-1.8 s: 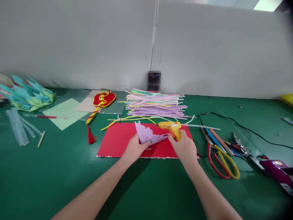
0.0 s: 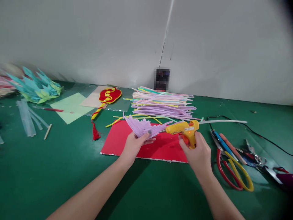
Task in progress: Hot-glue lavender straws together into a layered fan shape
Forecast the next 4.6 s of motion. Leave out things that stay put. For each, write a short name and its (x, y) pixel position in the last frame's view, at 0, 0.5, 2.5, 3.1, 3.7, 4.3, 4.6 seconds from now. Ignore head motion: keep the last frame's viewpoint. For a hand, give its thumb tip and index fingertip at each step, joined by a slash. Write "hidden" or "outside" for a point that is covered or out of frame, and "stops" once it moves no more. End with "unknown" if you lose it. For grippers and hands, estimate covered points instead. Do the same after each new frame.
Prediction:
yellow hot glue gun: (186, 130) (193, 133) (190, 141) (194, 144) (204, 140) (212, 136) (208, 136)
long translucent glue stick: (223, 121) (200, 119) (199, 120) (196, 121) hidden hidden hidden
left hand: (152, 131)/(150, 130) (153, 133)/(151, 131) (153, 134)/(153, 133) (157, 138)/(155, 134) (157, 138)/(156, 134) stops
right hand: (181, 136)/(188, 140) (184, 141)/(187, 137) (180, 149)/(184, 139) (179, 152)/(181, 141) (190, 144)/(186, 141) (203, 140)/(194, 138) (194, 139)/(190, 138)

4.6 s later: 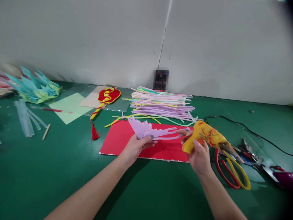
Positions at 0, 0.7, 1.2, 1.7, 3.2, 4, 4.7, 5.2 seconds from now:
yellow hot glue gun: (205, 136) (189, 141) (179, 143) (179, 133) (182, 130) (180, 130) stops
long translucent glue stick: hidden hidden (190, 119) (204, 119) (226, 120) (221, 122) stops
left hand: (154, 136)/(153, 134) (152, 135)/(150, 131) (154, 136)/(153, 133) (152, 134)/(151, 131) (148, 132)/(148, 130) stops

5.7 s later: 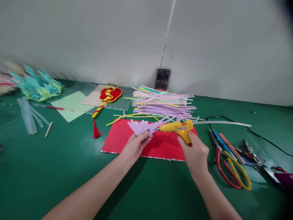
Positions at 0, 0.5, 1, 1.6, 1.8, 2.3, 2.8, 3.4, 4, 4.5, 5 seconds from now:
long translucent glue stick: (222, 122) (220, 123) (218, 122) (223, 123) (221, 123) (221, 123) (220, 124) stops

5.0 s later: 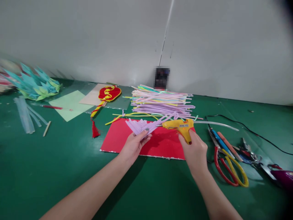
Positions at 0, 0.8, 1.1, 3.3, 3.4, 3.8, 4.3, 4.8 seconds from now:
yellow hot glue gun: (181, 126) (186, 127) (187, 132) (186, 127) (191, 126) (187, 127) stops
lavender straw fan: (141, 126) (141, 126) (144, 126) (151, 136) stops
long translucent glue stick: (217, 123) (207, 122) (202, 121) (204, 121) stops
left hand: (148, 131)/(147, 130) (149, 130)/(147, 128) (151, 131)/(149, 130) (154, 143)/(155, 140) stops
right hand: (181, 134)/(185, 130) (181, 133)/(189, 139) (179, 139)/(183, 132) (181, 131)/(183, 134) (183, 130)/(187, 135) (180, 132)/(187, 138) stops

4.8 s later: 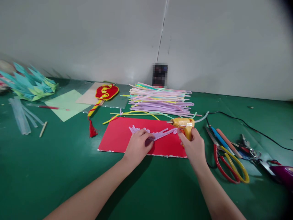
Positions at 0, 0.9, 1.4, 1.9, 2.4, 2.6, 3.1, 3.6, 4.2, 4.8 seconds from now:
yellow hot glue gun: (185, 125) (184, 124) (185, 124) (173, 127) (153, 134) (154, 134) (156, 135) (157, 137) (156, 134) (158, 136)
lavender straw fan: (149, 134) (149, 134) (149, 133) (135, 134) stops
long translucent glue stick: (203, 118) (203, 118) (204, 118) (207, 125) (202, 132) (216, 130) (227, 143) (229, 136) (225, 141) (226, 146)
left hand: (151, 141)/(155, 138) (152, 140)/(154, 139) (150, 142)/(155, 139) (164, 145)/(165, 133) (159, 140)/(162, 134) (159, 141)/(163, 138) (161, 141)/(164, 140) (163, 143)/(165, 143) (161, 141)/(163, 143) (162, 143)/(164, 145)
right hand: (178, 130)/(186, 137) (178, 130)/(186, 138) (178, 130)/(187, 138) (174, 136)/(171, 132) (164, 142)/(162, 131) (186, 135)/(182, 126) (189, 136)/(188, 138) (190, 133)/(189, 140) (186, 134)/(184, 132) (183, 137)/(181, 137)

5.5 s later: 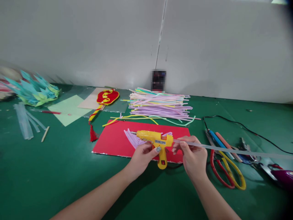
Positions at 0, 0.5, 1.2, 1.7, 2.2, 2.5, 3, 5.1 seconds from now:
yellow hot glue gun: (157, 140) (156, 139) (250, 124) (223, 123) (184, 127) (184, 126) (203, 115) (199, 122)
lavender straw fan: (134, 139) (134, 139) (139, 137) (139, 133) (146, 135) (147, 135) (142, 135) (142, 135)
red rectangular board: (146, 144) (146, 144) (147, 143) (147, 136) stops
long translucent glue stick: (224, 150) (195, 137) (290, 144) (272, 150) (229, 137) (227, 141) (240, 143) (235, 139)
left hand: (161, 147)/(163, 150) (160, 145)/(161, 143) (153, 161)/(160, 149) (155, 153)/(160, 144) (142, 134)/(146, 131) (145, 126)/(149, 125) (209, 178)/(215, 167) (193, 143)/(195, 138)
right hand: (180, 140)/(180, 142) (159, 151)/(156, 142) (244, 136)/(238, 141) (224, 136)/(215, 137) (174, 135)/(182, 130) (174, 133)/(182, 132) (200, 122)/(195, 124) (195, 128)/(195, 134)

